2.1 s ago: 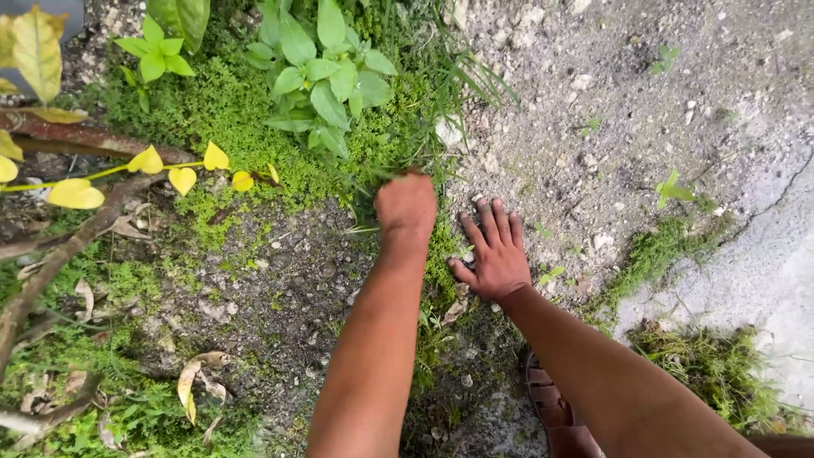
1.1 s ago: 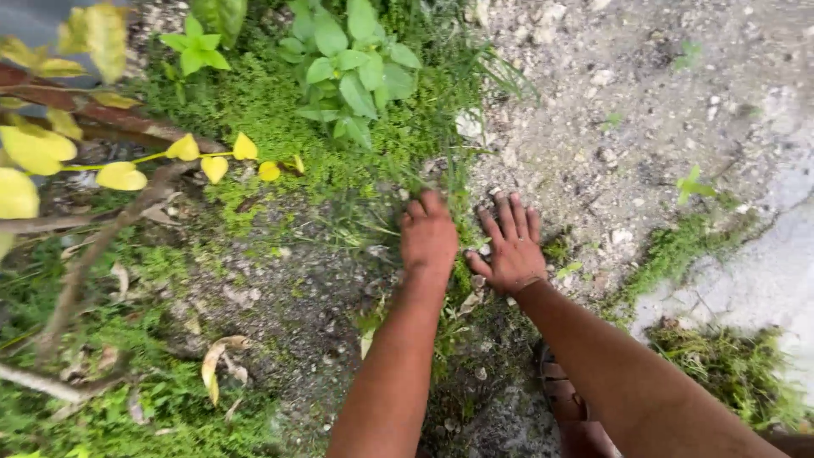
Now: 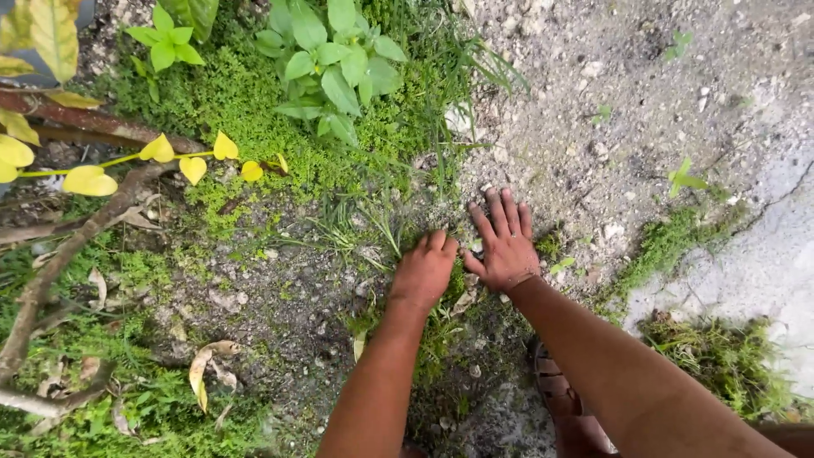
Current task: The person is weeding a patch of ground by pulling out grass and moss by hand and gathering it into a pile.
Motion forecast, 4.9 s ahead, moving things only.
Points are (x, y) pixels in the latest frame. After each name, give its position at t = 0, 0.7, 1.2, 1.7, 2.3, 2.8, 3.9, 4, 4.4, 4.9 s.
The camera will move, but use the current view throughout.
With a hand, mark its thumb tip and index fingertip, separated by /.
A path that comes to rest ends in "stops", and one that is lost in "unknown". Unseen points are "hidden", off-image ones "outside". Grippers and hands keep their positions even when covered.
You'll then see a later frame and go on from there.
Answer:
clump of moss and weeds: (443, 305) (432, 325) (429, 328) (425, 323) (436, 330) (410, 363) stops
left hand: (441, 255)/(444, 250) (433, 245)/(434, 220) (404, 313)/(414, 315) (402, 244)/(411, 229) (445, 289)/(444, 264) (414, 338)/(414, 334) (440, 280)/(441, 275) (436, 280)/(435, 276) (437, 268)/(433, 250) (433, 284)/(437, 274)

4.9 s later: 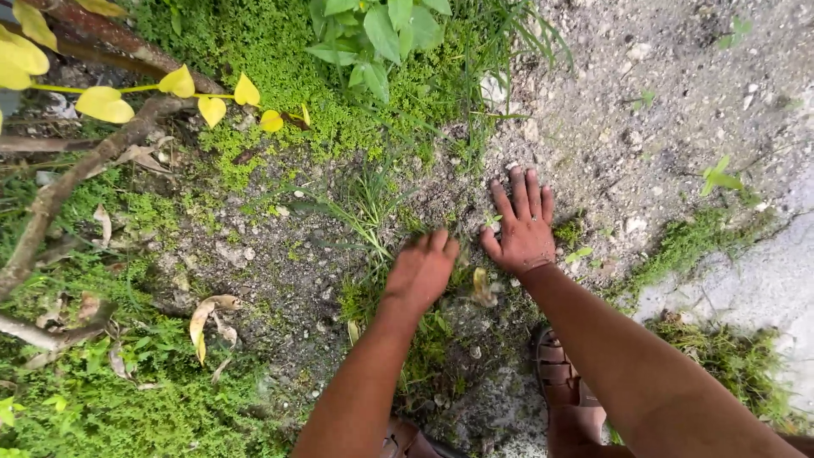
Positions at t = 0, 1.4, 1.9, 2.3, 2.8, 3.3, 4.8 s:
long-bladed grass tuft: (362, 214) (346, 194) (349, 196) (355, 237) (353, 261) (353, 261) (393, 263)
clump of moss and weeds: (426, 341) (426, 341) (426, 341) (426, 341) (405, 334) (396, 331) (443, 302)
left hand: (445, 259)/(449, 249) (391, 216)/(400, 202) (396, 227)/(399, 225) (438, 264)/(432, 226) (450, 306)/(447, 299) (440, 306)/(404, 298) (428, 276)/(417, 265)
right hand: (483, 225)/(493, 180) (482, 225)/(493, 180) (483, 226)/(495, 180) (484, 227)/(497, 181) (507, 283)/(475, 234) (431, 340)/(431, 275) (444, 299)/(445, 267)

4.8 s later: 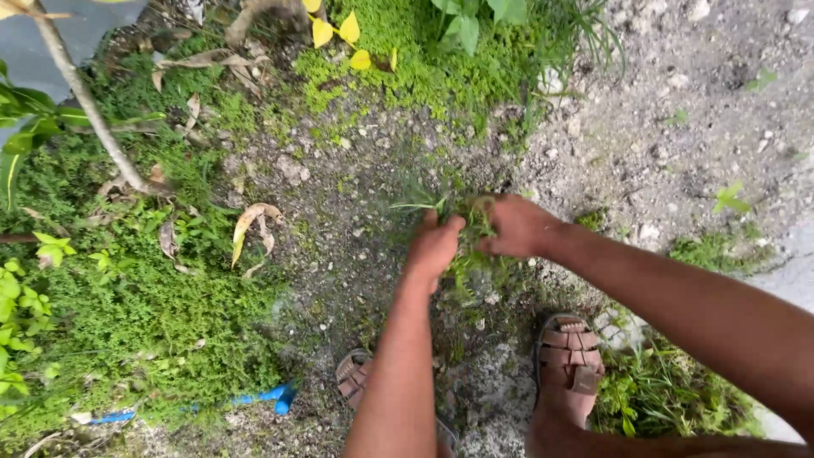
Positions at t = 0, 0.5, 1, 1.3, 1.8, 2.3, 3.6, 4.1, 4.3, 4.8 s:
long-bladed grass tuft: (435, 204) (432, 215) (462, 209) (515, 195) (726, 372) (687, 413) hidden hidden hidden hidden
clump of moss and weeds: (471, 248) (478, 236) (477, 220) (542, 206) (739, 399) (678, 426) hidden hidden hidden hidden
small dry yellow-brown leaf: hidden (544, 204) (459, 254) stops
left hand: (464, 221)/(450, 219) (457, 213)/(428, 220) (489, 216)/(459, 219) (570, 206)/(544, 219) (810, 417)/(753, 391) (627, 367)/(627, 362) (410, 242)/(394, 191) (409, 228)/(377, 151) (410, 229)/(378, 152) (413, 216)/(378, 150)
right hand: (472, 247)/(477, 224) (515, 282)/(491, 209) (487, 247)/(486, 238) (571, 238)/(559, 206) (737, 432)/(770, 403) (646, 453)/(702, 433) (484, 232)/(511, 237) (503, 175)/(511, 192) (471, 174)/(480, 185) (509, 147)/(513, 146)

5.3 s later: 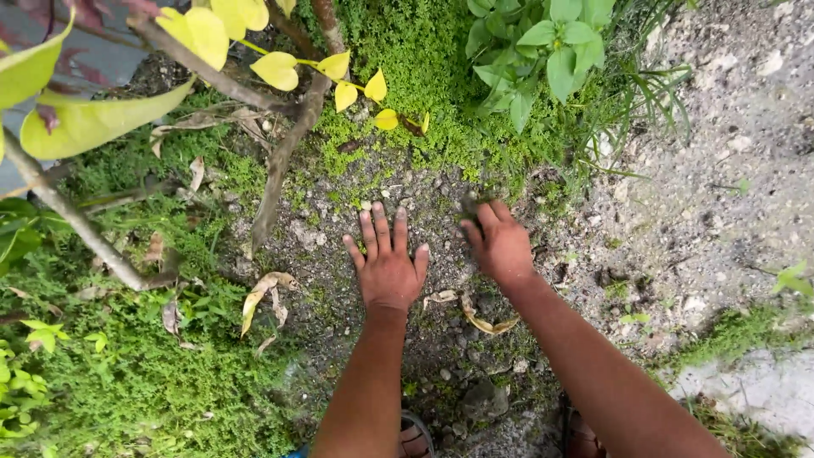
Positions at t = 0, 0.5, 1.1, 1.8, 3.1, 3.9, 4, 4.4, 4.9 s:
left hand: (423, 247)/(400, 210) (424, 246)/(401, 210) (434, 259)/(403, 213) (432, 257)/(408, 210) (434, 254)/(405, 208) (417, 249)/(390, 206) stops
right hand: (456, 229)/(473, 212) (472, 202)/(478, 188) (515, 192)/(522, 195) (461, 140)/(461, 131) (521, 285)/(524, 273) (501, 283)/(494, 275) (477, 259)/(481, 250) (416, 145)/(423, 125) (377, 200)/(386, 178)

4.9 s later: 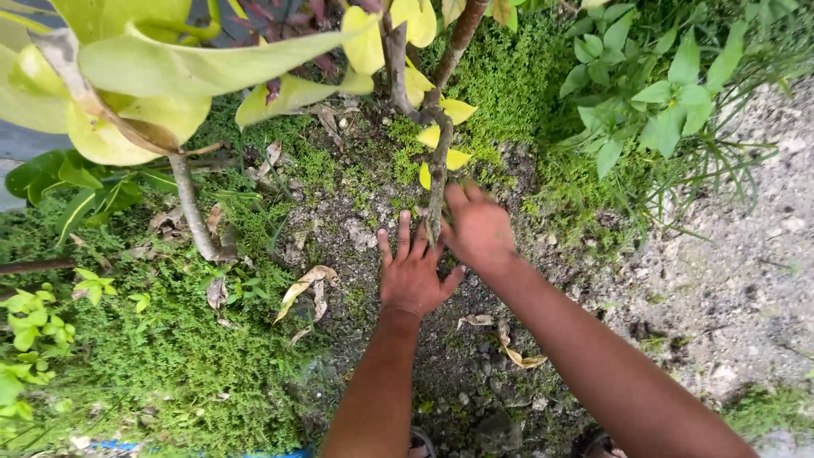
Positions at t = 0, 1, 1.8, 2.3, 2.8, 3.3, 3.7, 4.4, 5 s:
left hand: (461, 268)/(444, 229) (459, 268)/(448, 228) (459, 267)/(449, 227) (462, 267)/(452, 226) (463, 266)/(452, 227) (461, 264)/(452, 226) (462, 266)/(452, 227) (460, 266)/(450, 227) (478, 266)/(453, 210)
right hand: (436, 216)/(447, 196) (381, 176)/(387, 156) (570, 243)/(565, 231) (446, 177)/(463, 151) (425, 166)/(429, 157) (451, 163)/(447, 149) (469, 129)/(476, 106) (512, 156)/(505, 141) (525, 182)/(524, 171)

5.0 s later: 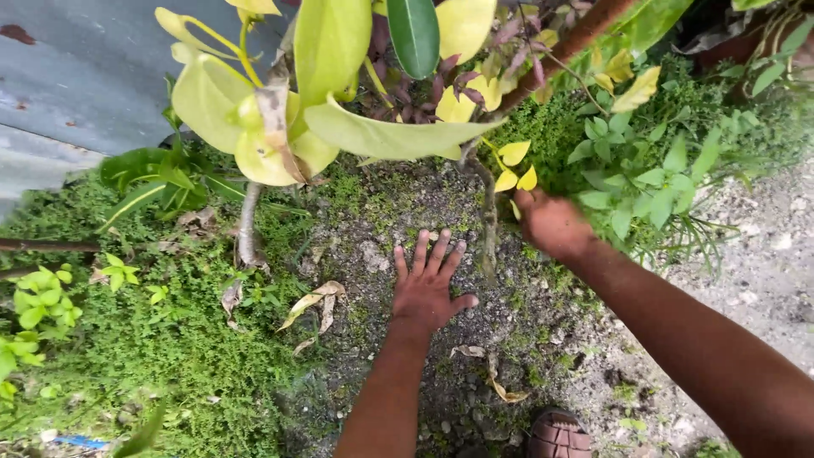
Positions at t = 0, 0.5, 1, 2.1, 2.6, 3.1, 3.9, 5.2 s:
vine with yellow heart-shaped leaves: (506, 169) (506, 169) (506, 169) (464, 299) (520, 163) stops
left hand: (479, 296)/(461, 242) (474, 296)/(459, 241) (473, 294)/(458, 240) (476, 296)/(456, 241) (476, 293)/(460, 240) (477, 292)/(460, 241) (466, 296)/(461, 239) (461, 292)/(458, 240)
right hand: (525, 227)/(525, 217) (501, 242)/(502, 227) (536, 217)/(525, 199) (443, 380)/(433, 366) (525, 221)/(509, 197) (518, 181)/(513, 164) (533, 185)/(537, 162) (525, 224)/(538, 212)

